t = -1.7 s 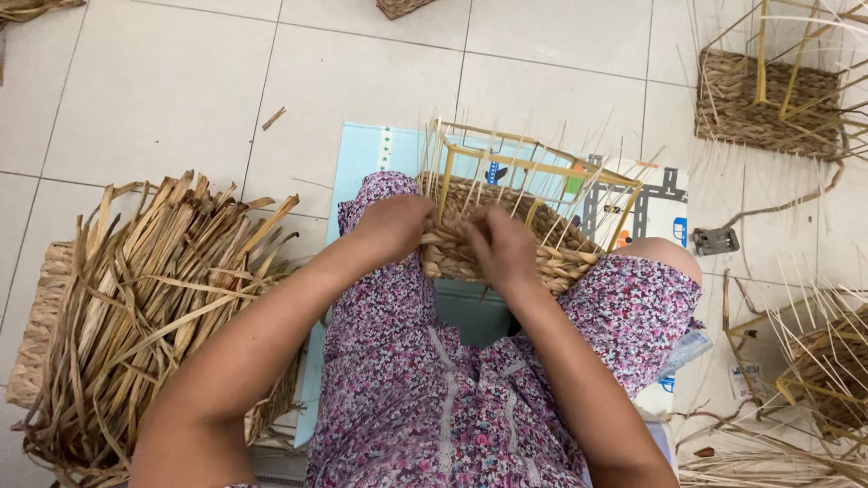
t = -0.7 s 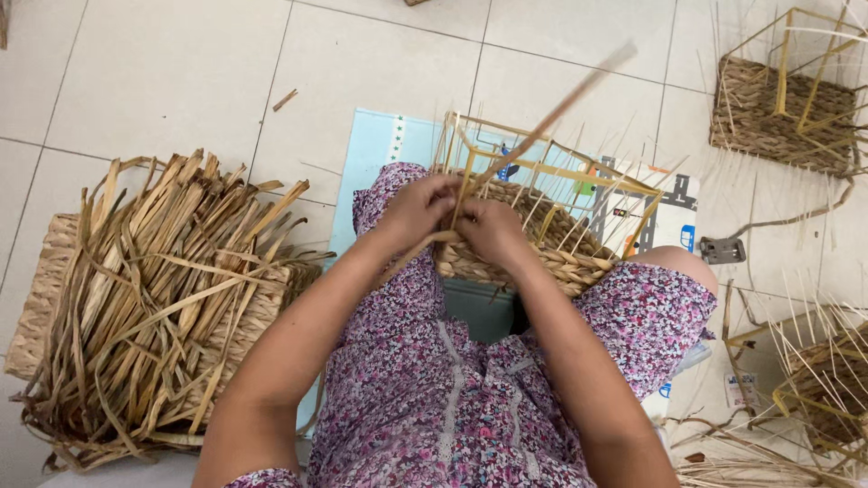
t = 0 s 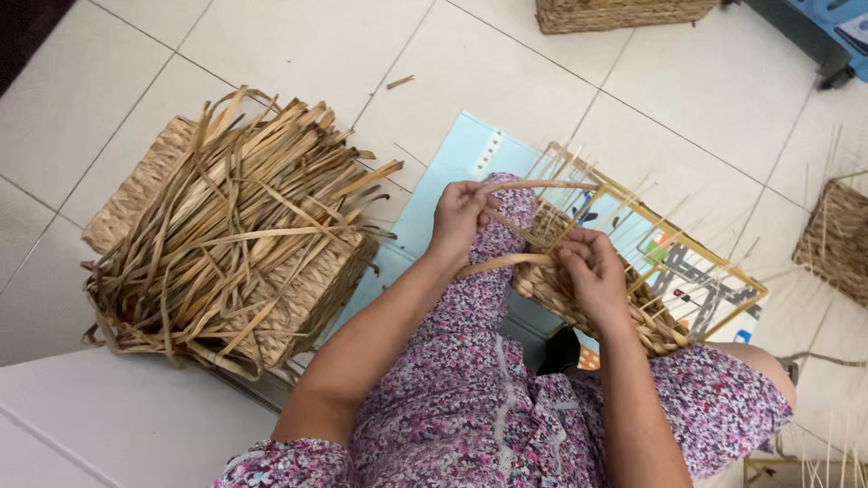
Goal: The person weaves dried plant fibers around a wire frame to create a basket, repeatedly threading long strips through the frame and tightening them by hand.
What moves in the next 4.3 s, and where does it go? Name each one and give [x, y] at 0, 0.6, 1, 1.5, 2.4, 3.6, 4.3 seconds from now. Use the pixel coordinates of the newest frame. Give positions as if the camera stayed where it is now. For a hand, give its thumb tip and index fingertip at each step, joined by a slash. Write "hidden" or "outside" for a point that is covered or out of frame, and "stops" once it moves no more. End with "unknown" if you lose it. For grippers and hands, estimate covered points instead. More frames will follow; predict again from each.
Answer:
wire-frame basket being woven: [624, 271] [618, 258] stops
long dried fiber strip: hidden hidden hidden hidden [295, 191] [388, 208] [434, 182]
left hand: [484, 193]/[484, 186] [263, 196]/[272, 186] [270, 265]/[274, 258] [146, 255]/[143, 259] [291, 247]/[292, 241] [228, 206]/[241, 212] [246, 166]/[220, 110]
right hand: [563, 250]/[568, 235] [582, 240]/[588, 228] [585, 250]/[586, 243] [582, 253]/[581, 246] [576, 254]/[574, 248] [591, 203]/[578, 202] [658, 226]/[667, 216]

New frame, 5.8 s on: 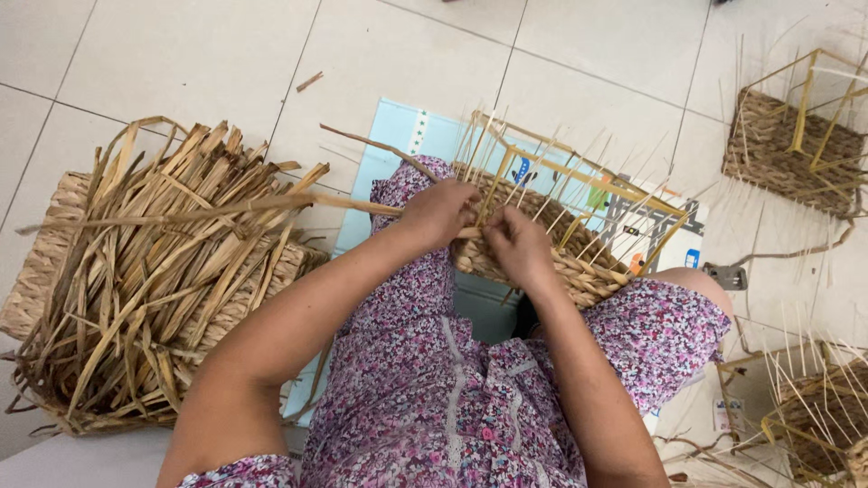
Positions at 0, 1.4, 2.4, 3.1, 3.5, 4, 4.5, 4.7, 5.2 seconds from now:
wire-frame basket being woven: [563, 230] [560, 225] [507, 240] [516, 232] [506, 229] [516, 221] [511, 222] [509, 224] [523, 227]
long dried fiber strip: [264, 205] [245, 237] [399, 354] [385, 350] [481, 377] [503, 375] [480, 287] [471, 255] [478, 230]
left hand: [473, 218]/[475, 210] [456, 224]/[451, 216] [392, 146]/[374, 139] [395, 196]/[370, 163] [579, 323]/[580, 320] [618, 340]/[618, 330] [583, 329]/[585, 318] [565, 285]/[567, 282] [580, 315]/[600, 302]
right hand: [489, 229]/[493, 228] [483, 223]/[481, 216] [603, 319]/[610, 317] [621, 323]/[627, 316] [622, 329]/[629, 323] [619, 320]/[620, 312] [628, 307]/[625, 301] [628, 306]/[629, 302] [603, 304]/[613, 301]

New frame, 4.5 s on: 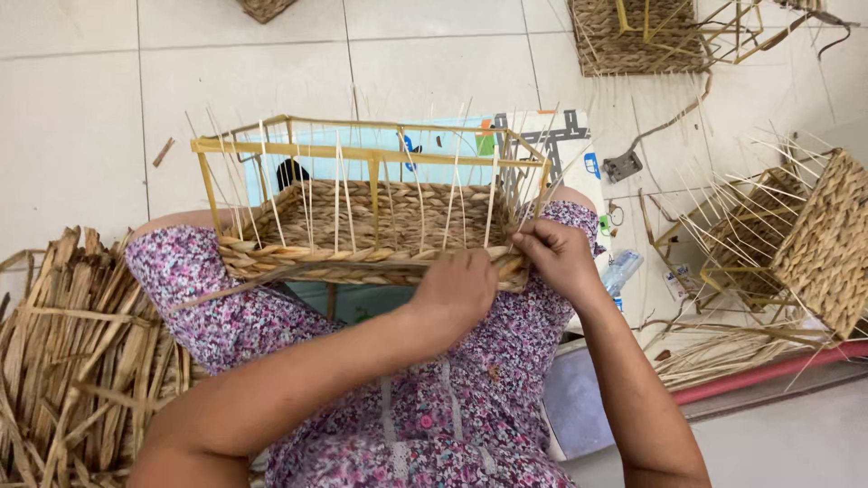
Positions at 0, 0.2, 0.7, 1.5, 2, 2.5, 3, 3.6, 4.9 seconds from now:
long dried fiber strip: [374, 286] [355, 260] [347, 235] [321, 291] [333, 290] [331, 295] [290, 332] [380, 331] [255, 218]
left hand: [481, 280]/[479, 270] [453, 247]/[456, 243] [461, 272]/[471, 252] [493, 278]/[486, 256] [442, 268]/[465, 254] [441, 266]/[446, 252] [478, 269]/[462, 268] [430, 253]/[437, 244] [383, 242]/[381, 217]
right hand: [518, 240]/[515, 236] [515, 240]/[515, 235] [490, 249]/[499, 242] [494, 260]/[496, 252] [493, 244]/[488, 233] [469, 254]/[473, 244] [486, 267]/[485, 257] [471, 250]/[475, 244] [442, 252]/[447, 245]

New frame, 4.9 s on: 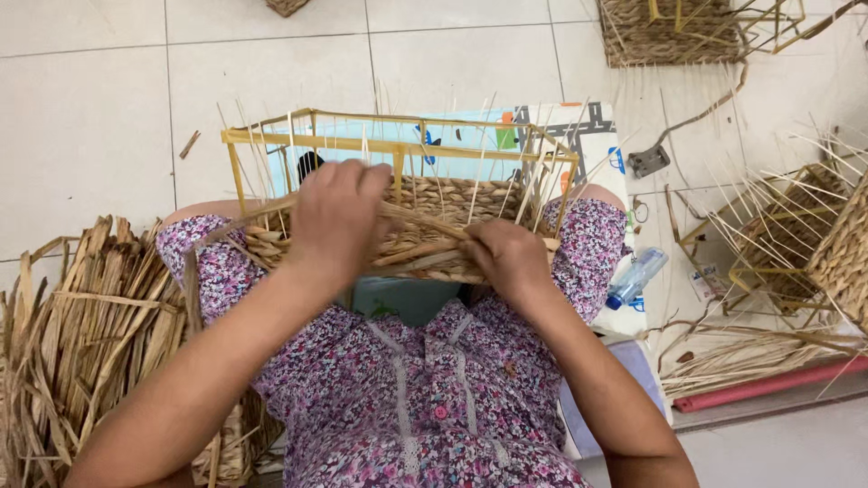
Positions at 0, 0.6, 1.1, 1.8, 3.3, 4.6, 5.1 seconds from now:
long dried fiber strip: [278, 206] [319, 241] [298, 268] [271, 274] [279, 293] [296, 190] [271, 309]
left hand: [402, 233]/[401, 208] [479, 278]/[478, 269] [441, 271]/[436, 241] [414, 245]/[421, 230] [415, 281]/[417, 261] [425, 260]/[429, 263] [389, 258]/[389, 242]
right hand: [460, 245]/[465, 238] [476, 244]/[480, 237] [476, 233]/[471, 226] [447, 255]/[452, 238] [451, 239]/[448, 223] [439, 237]/[441, 229] [429, 230]/[430, 225]

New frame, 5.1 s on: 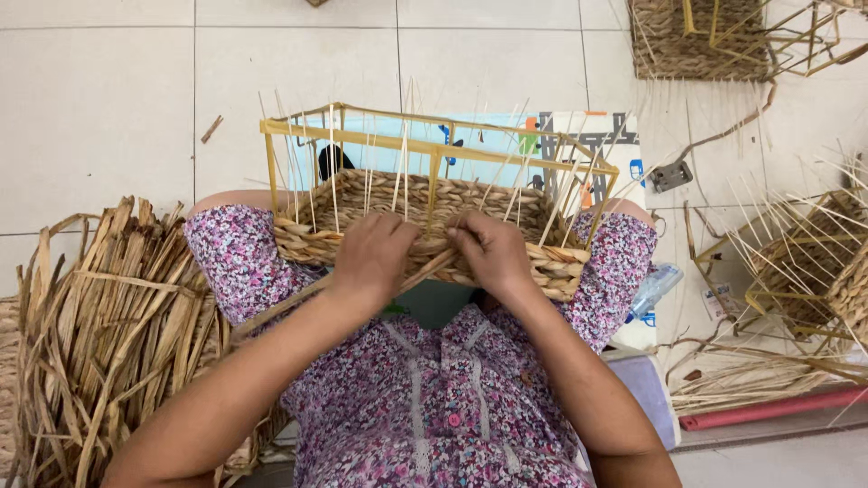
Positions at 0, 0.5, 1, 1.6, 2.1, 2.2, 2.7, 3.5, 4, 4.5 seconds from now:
wire-frame basket being woven: [434, 209] [433, 208] [436, 208] [438, 216] [443, 211] [455, 211] [456, 207] [460, 198] [452, 200] [441, 219]
long dried fiber strip: [292, 301] [288, 316] [285, 330] [322, 319] [347, 312] [336, 317] [340, 315] [337, 319] [331, 319] [212, 363]
long dried fiber strip: hidden hidden hidden hidden hidden hidden hidden [182, 291] [193, 288] [204, 365]
left hand: [409, 257]/[411, 241] [397, 243]/[412, 235] [409, 289]/[409, 278] [422, 214]/[429, 194] [244, 279]/[236, 277] [126, 298]/[130, 295] [179, 323]/[182, 323] [163, 341]/[166, 341] [195, 333]/[193, 331] [320, 295]/[325, 280]
right hand: [452, 231]/[453, 226] [446, 238]/[455, 228] [432, 239]/[437, 235] [437, 237]/[435, 233] [442, 222]/[441, 205] [447, 219]/[446, 204] [450, 220]/[449, 202] [453, 219]/[453, 199] [446, 222]/[445, 200] [366, 282]/[355, 257]

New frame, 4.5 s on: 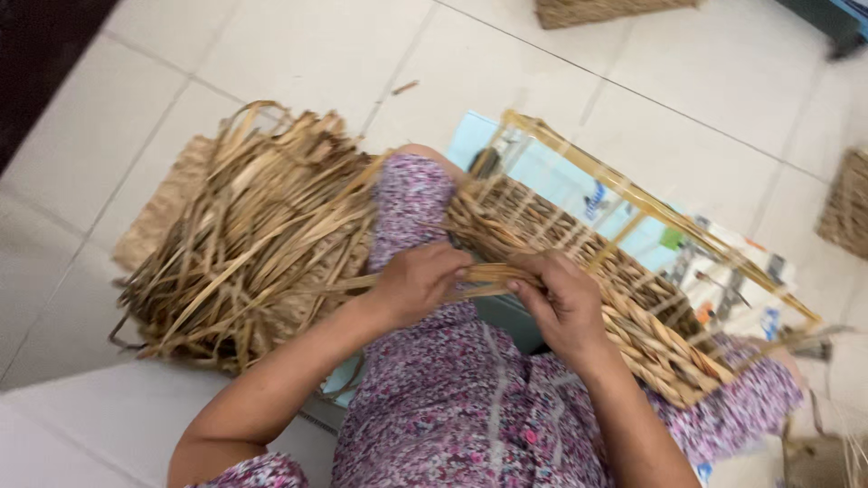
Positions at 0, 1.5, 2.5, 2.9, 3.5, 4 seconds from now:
wire-frame basket being woven: [617, 264] [586, 257] [588, 258] [596, 263] [593, 260] [598, 266]
long dried fiber strip: [346, 283] [386, 243] [382, 236] [395, 227] [367, 264] [373, 223]
left hand: [459, 273]/[467, 263] [555, 263]/[554, 262] [534, 262]/[542, 250] [530, 252]/[516, 239] [554, 264]/[541, 265] [521, 257]/[520, 255]
right hand: [512, 284]/[517, 258] [571, 271]/[580, 268] [575, 268]/[585, 267] [546, 268]/[551, 266] [564, 279]/[568, 275] [561, 264]/[559, 256]

